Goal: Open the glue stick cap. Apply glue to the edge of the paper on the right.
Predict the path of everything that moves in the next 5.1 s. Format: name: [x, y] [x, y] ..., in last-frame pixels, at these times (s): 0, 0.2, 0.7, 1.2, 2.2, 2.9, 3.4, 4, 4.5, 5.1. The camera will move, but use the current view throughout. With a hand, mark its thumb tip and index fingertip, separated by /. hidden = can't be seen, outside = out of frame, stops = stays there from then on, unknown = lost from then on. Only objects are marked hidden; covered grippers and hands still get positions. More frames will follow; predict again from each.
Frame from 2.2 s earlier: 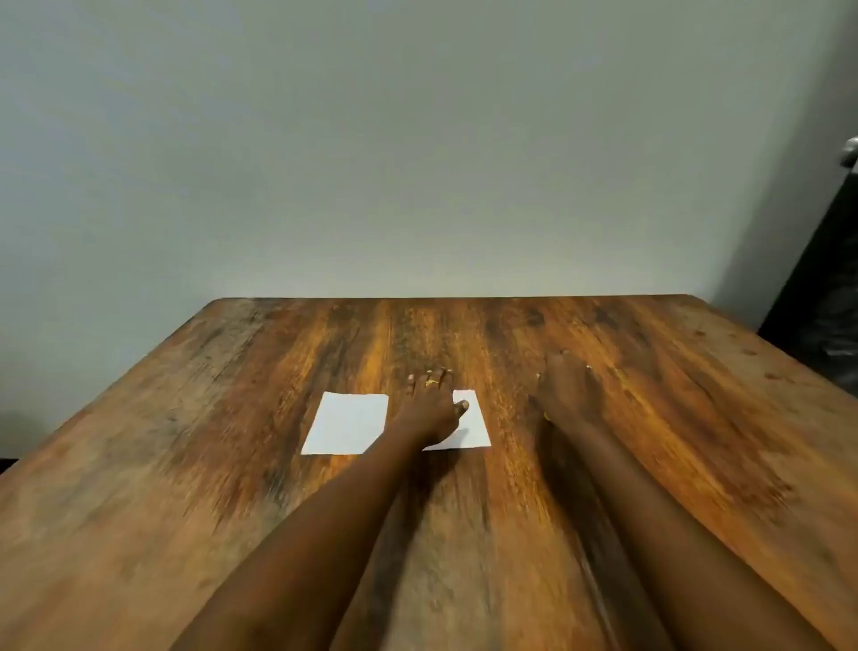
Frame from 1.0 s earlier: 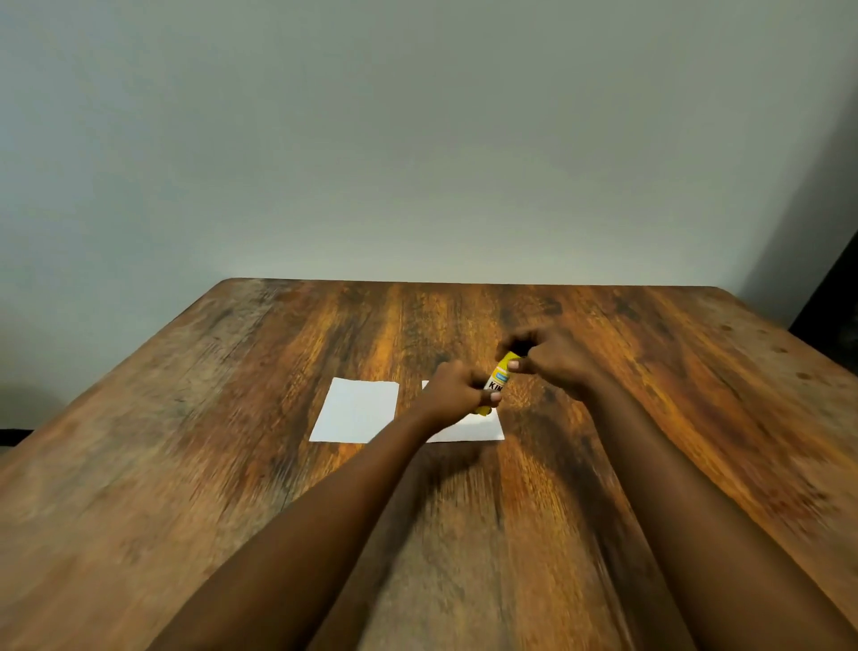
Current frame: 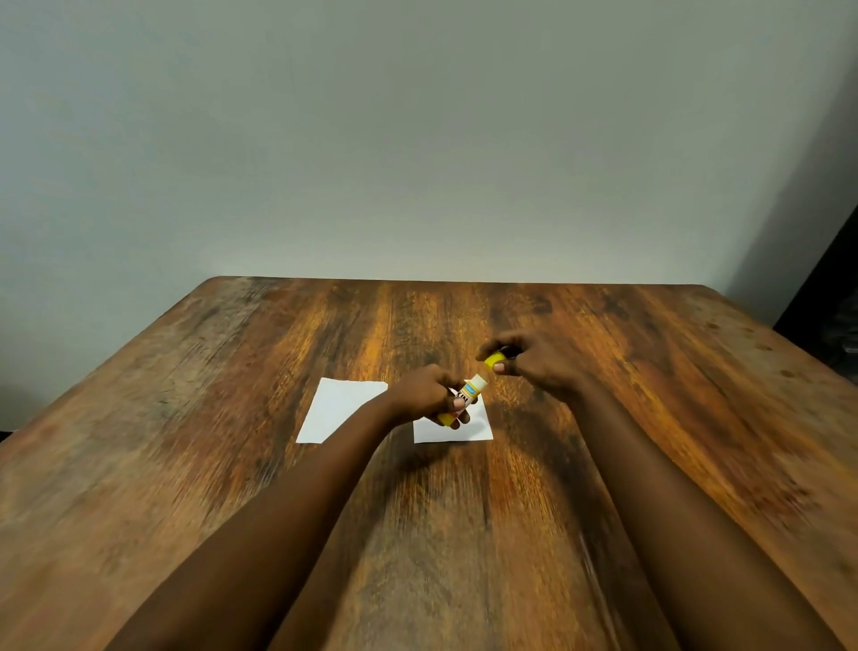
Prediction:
glue stick: [464, 399] [461, 392] [462, 372] [468, 343] [445, 335] [430, 326] [435, 314] [433, 306] stops
yellow glue cap: [495, 360] [515, 363] [531, 403] stops
left hand: [457, 398]/[468, 399] [460, 397]/[468, 393] [468, 368]/[466, 361] [476, 339]/[472, 335] [443, 329]/[447, 325] [424, 320]/[428, 319] [429, 310]/[437, 309] [427, 300]/[437, 297] [425, 305]/[441, 305] [425, 306]/[426, 299]
right hand: [498, 367]/[477, 359] [513, 365]/[504, 351] [527, 409]/[530, 384] [475, 369]/[481, 354] [460, 341]/[446, 345] [436, 344]/[431, 343] [438, 335]/[437, 332] [448, 325]/[430, 335] [443, 327]/[428, 337] [422, 333]/[433, 330]

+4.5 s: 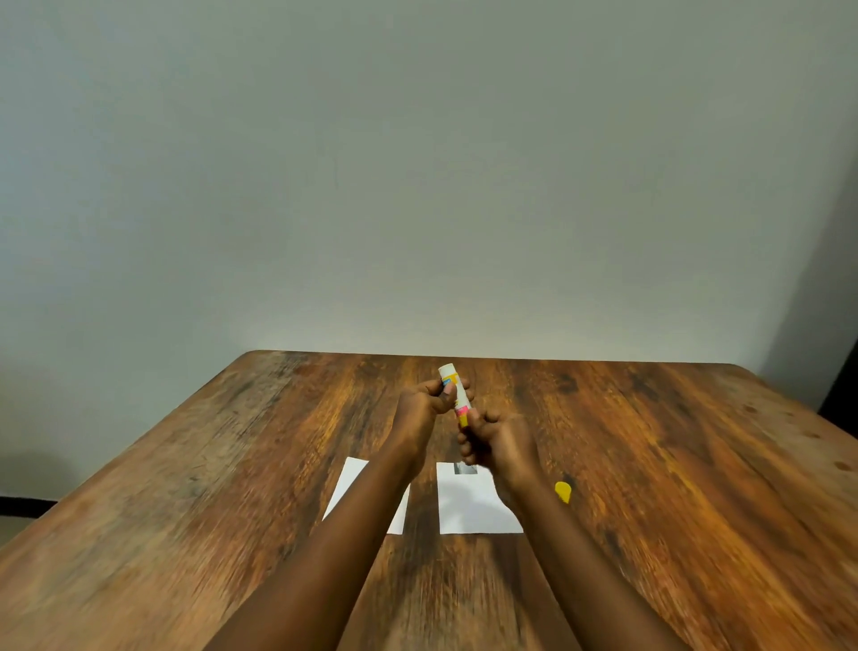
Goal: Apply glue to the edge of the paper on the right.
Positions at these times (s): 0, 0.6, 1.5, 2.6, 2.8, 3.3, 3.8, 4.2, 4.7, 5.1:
glue stick: [457, 395] [456, 395] [456, 393] [481, 413] [503, 425] [469, 443] [461, 450] [458, 449] [475, 451] [499, 451]
left hand: [453, 389]/[468, 389] [453, 390]/[453, 383] [452, 393]/[451, 386] [464, 431]/[465, 425] [436, 458]/[440, 448] [447, 487]/[443, 479] [444, 490]/[439, 479] stops
right hand: [470, 411]/[455, 421] [449, 418]/[461, 414] [461, 417]/[454, 419] [489, 415]/[477, 419] [507, 421]/[501, 426] [467, 441]/[465, 446] [462, 444]/[464, 461] [459, 443]/[463, 459] [475, 444]/[477, 458] [498, 444]/[501, 459]

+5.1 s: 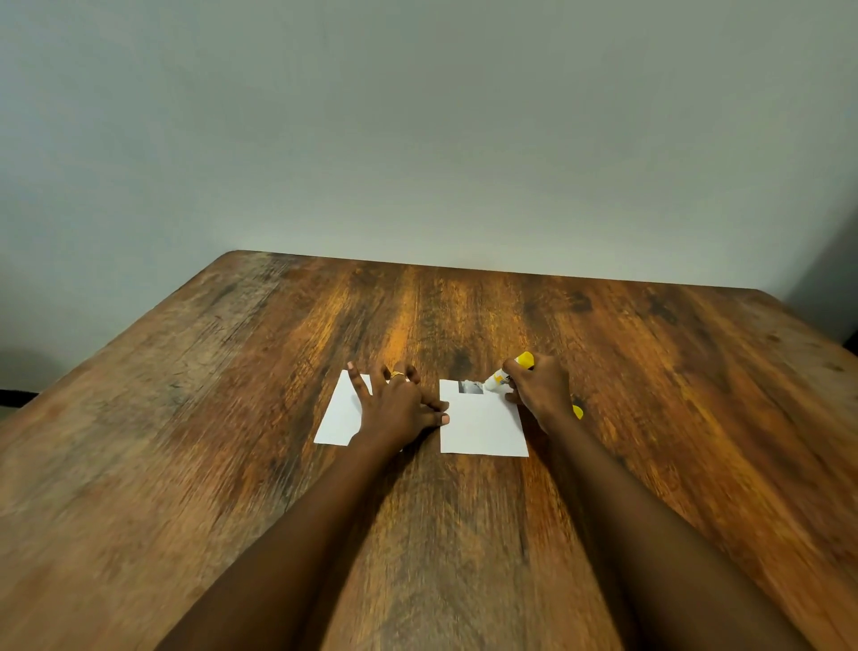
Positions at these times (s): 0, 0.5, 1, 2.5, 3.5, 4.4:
glue stick: [508, 372] [528, 373] [516, 368] [495, 374] [520, 393] [559, 412]
white paper with gray printed patch: [481, 417] [481, 417] [481, 432] [485, 435] stops
left hand: [445, 407]/[438, 396] [445, 410]/[437, 400] [451, 412]/[432, 404] [477, 417]/[461, 403] stops
right hand: [508, 364]/[509, 379] [527, 362]/[528, 375] [519, 357]/[514, 365] [494, 371]/[497, 385] [516, 389]/[521, 402] [552, 408]/[554, 415]

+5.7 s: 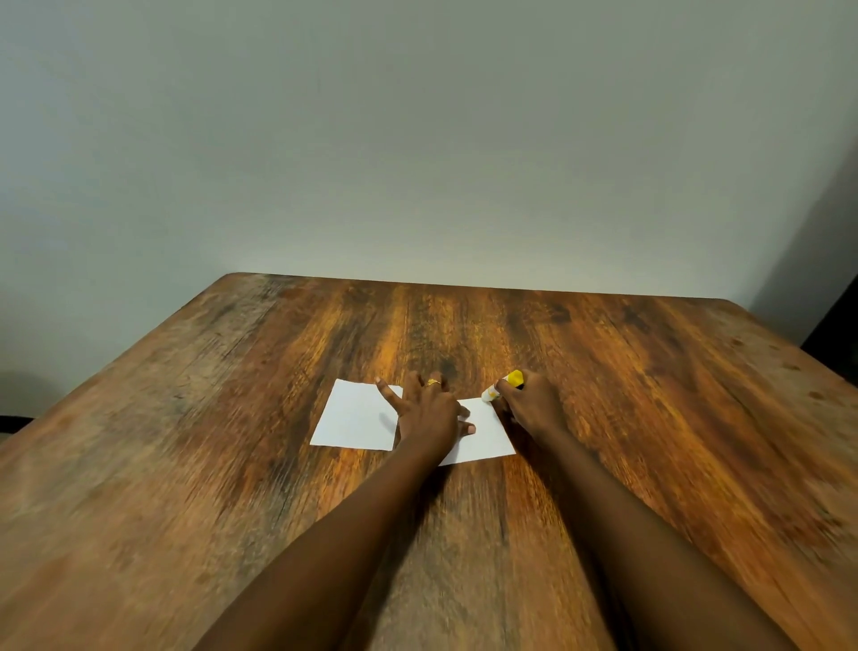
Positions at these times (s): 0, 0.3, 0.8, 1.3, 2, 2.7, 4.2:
glue stick: [503, 387] [506, 394] [515, 410] [526, 425] [535, 401] [516, 397] [518, 400]
white paper with gray printed patch: [472, 431] [472, 434] [470, 443] [473, 448] [483, 456] stops
right hand: [498, 383]/[500, 395] [500, 389]/[507, 402] [505, 402]/[515, 419] [513, 414]/[522, 427] [533, 394]/[532, 407] [514, 391]/[516, 403] [513, 395]/[517, 407]

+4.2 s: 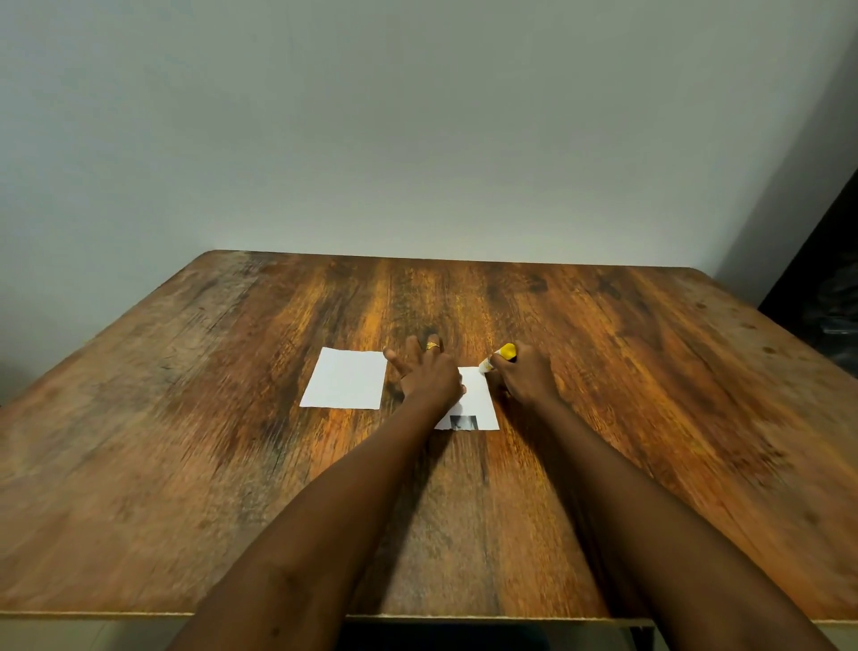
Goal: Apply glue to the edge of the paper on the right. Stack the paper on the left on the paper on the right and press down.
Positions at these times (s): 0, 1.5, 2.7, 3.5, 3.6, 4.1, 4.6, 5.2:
glue stick: [497, 358] [505, 403] [557, 385] stops
white paper with gray printed patch: [466, 399] [477, 409] [468, 398] [429, 396] stops
plain white paper: [345, 378] [345, 378] [345, 378] [345, 378] [345, 378] [344, 373] [356, 364] [362, 348]
left hand: [462, 384]/[451, 367] [464, 383]/[452, 362] [427, 377]/[428, 351] [313, 345]/[304, 355] [311, 343]/[303, 357] [323, 354]/[317, 362] [336, 344]/[337, 361] [339, 328]/[340, 321]
right hand: [493, 355]/[497, 366] [494, 389]/[517, 409] [543, 400]/[559, 377] [412, 381]/[424, 354] [386, 387]/[381, 372] [353, 401]/[353, 396] [354, 402]/[355, 385] [385, 335]/[403, 318]

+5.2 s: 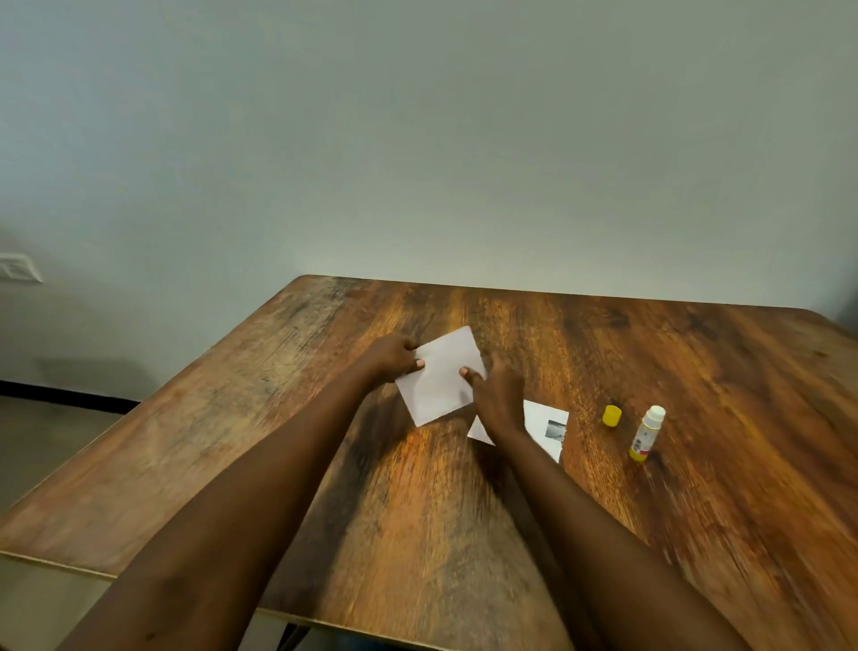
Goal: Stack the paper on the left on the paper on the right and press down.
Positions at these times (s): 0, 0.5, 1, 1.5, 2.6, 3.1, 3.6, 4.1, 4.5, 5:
plain white paper: [441, 376] [513, 377] [521, 414] [519, 420] [516, 425] [518, 422] [517, 423] [519, 423] [518, 424] [513, 428]
left hand: [422, 356]/[421, 349] [473, 373]/[470, 375] [484, 393]/[475, 394] [482, 400]/[475, 404] [481, 408]/[473, 406] [479, 405]/[474, 405] [482, 402]/[476, 400] [485, 404]/[475, 403] [485, 404]/[472, 396] [497, 403]/[491, 386]
right hand: [465, 365]/[482, 349] [552, 384]/[555, 392] [557, 421]/[565, 418] [554, 422]/[566, 420] [553, 425]/[567, 419] [550, 426]/[568, 420] [553, 425]/[569, 419] [562, 424]/[572, 415] [558, 429]/[573, 416] [520, 399]/[527, 394]

